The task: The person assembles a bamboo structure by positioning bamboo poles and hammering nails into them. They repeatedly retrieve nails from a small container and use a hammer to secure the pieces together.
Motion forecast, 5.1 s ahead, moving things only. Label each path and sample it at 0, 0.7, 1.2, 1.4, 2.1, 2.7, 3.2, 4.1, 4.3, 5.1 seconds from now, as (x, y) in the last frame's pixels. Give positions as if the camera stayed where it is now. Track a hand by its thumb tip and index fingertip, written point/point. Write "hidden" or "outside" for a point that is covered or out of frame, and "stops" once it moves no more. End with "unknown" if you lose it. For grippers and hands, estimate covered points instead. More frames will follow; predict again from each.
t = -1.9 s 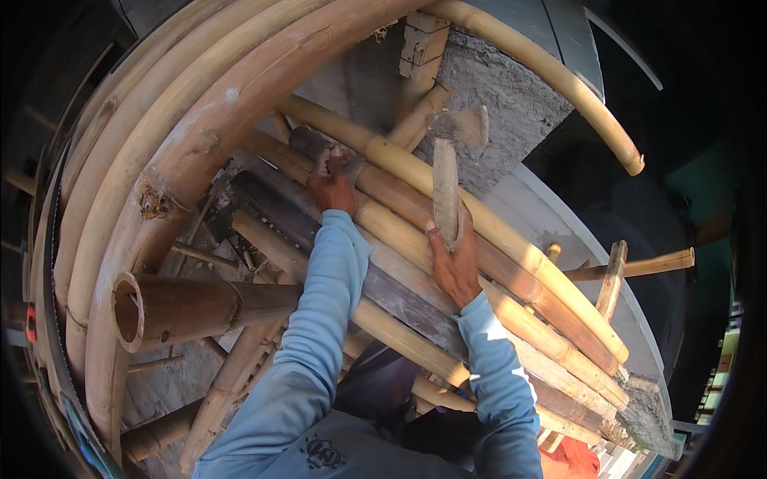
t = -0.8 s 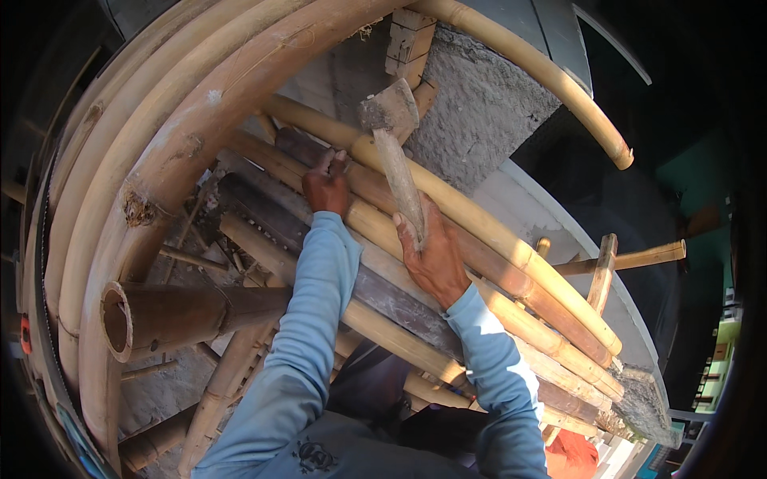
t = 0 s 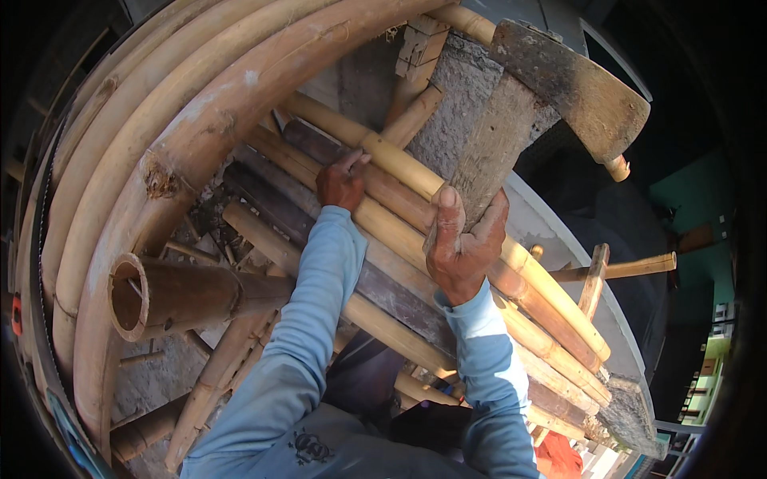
hatchet with wooden handle: (513, 126) (378, 163) (373, 117) (395, 173) (451, 164) (399, 155) (430, 111) (481, 108) (367, 188) (425, 195)
left hand: (363, 157)/(359, 151) (360, 158)/(353, 154) (340, 158)/(342, 149) (343, 157)/(345, 148) (347, 151)/(329, 151) (345, 151)/(335, 146) (337, 157)/(327, 157) (341, 156)/(326, 158) (334, 148)/(326, 147) (314, 182)/(305, 173)
right hand: (431, 197)/(456, 176) (394, 217)/(411, 200) (379, 212)/(405, 184) (392, 215)/(412, 197) (450, 222)/(466, 189) (415, 209)/(435, 165) (418, 203)/(456, 158) (420, 198)/(449, 160) (378, 241)/(392, 208) (413, 239)/(425, 216)

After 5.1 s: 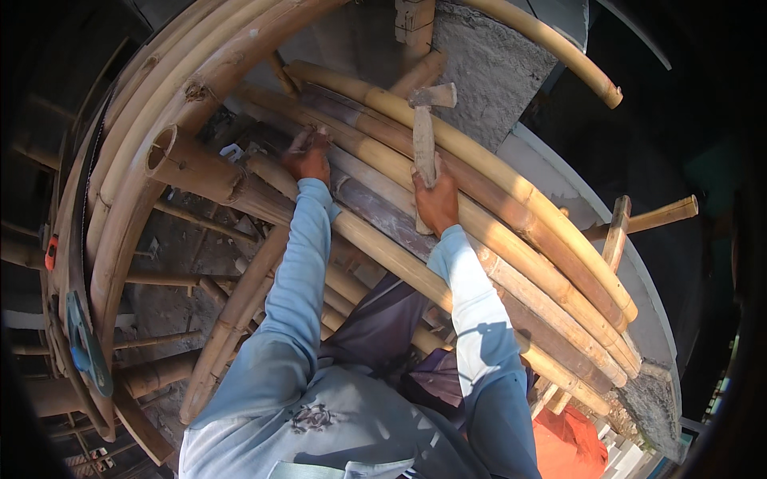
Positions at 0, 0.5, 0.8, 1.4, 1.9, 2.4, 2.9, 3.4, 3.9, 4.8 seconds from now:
hatchet with wooden handle: (424, 134) (430, 136) (412, 83) (362, 133) (376, 104) (401, 78) (370, 133) (364, 126) (377, 143) (357, 142)
left hand: (324, 130)/(317, 124) (341, 124)/(342, 120) (346, 126)/(345, 124) (349, 129)/(348, 127) (345, 134)/(343, 125) (368, 193)/(363, 184) (367, 192)/(364, 186) (366, 182)/(362, 175) (371, 192)/(366, 186) (368, 186)/(364, 179)
right hand: (415, 173)/(428, 156) (417, 174)/(433, 154) (383, 159)/(406, 120) (377, 170)/(379, 130) (389, 166)/(393, 123) (376, 151)/(388, 106) (377, 173)/(393, 136) (381, 170)/(390, 131) (391, 180)/(395, 146) (379, 184)/(387, 168)

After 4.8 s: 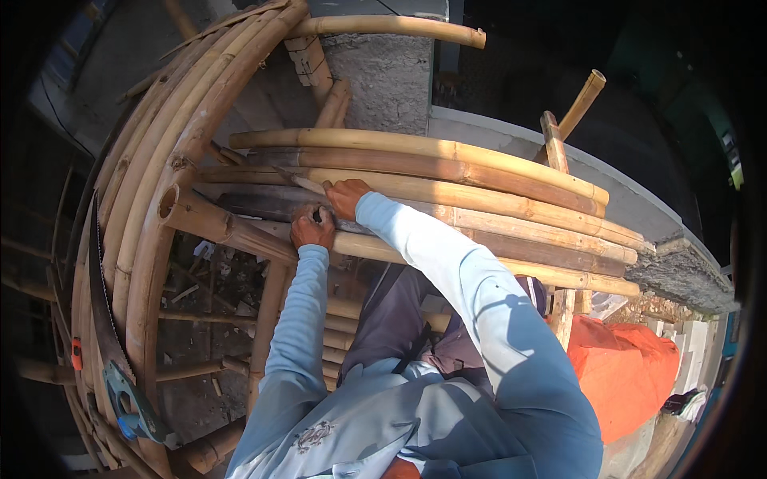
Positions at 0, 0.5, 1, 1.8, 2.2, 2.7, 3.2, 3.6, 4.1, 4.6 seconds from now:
hatchet with wooden handle: (302, 182) (469, 191) (502, 222) (503, 215) (503, 215) (503, 215) (503, 215) (498, 197) (490, 184) (347, 118)
small bunch of nails: hidden hidden hidden hidden (511, 422) (491, 377) (429, 255) (245, 298) (272, 191) (274, 199)
left hand: (325, 209)/(319, 207) (384, 170)/(371, 150) (369, 152)/(358, 138) (377, 117)/(359, 111) (363, 111)/(351, 105) (415, 142)/(404, 129) (427, 267)/(427, 252) (244, 293)/(244, 291) (280, 186)/(278, 184) (286, 192)/(282, 188)
right hand: (331, 202)/(331, 188) (484, 233)/(495, 221) (540, 277)/(550, 270) (513, 436)/(510, 438) (508, 426)/(506, 430) (582, 422)/(581, 422) (440, 257)/(434, 244) (492, 209)/(506, 180) (489, 217)/(498, 204) (334, 170)/(342, 162)

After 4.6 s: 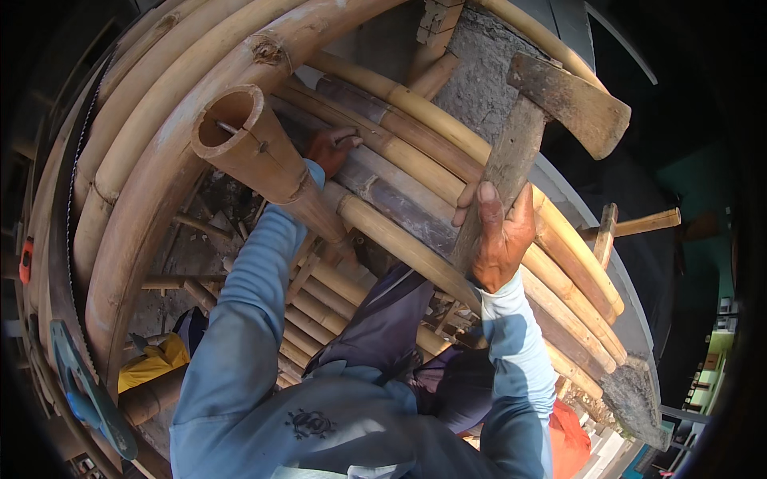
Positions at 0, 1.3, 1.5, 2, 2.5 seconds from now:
hatchet with wooden handle: (525, 134) (466, 109) (387, 162) (388, 159) (365, 136)
left hand: (359, 142)/(354, 134) (340, 138)/(333, 126) (339, 143)/(330, 128) (337, 132)/(328, 112) (324, 137)/(316, 120)
right hand: (486, 186)/(483, 173) (417, 169)/(429, 169) (393, 199)/(412, 195) (405, 184)/(416, 185) (387, 185)/(403, 181)

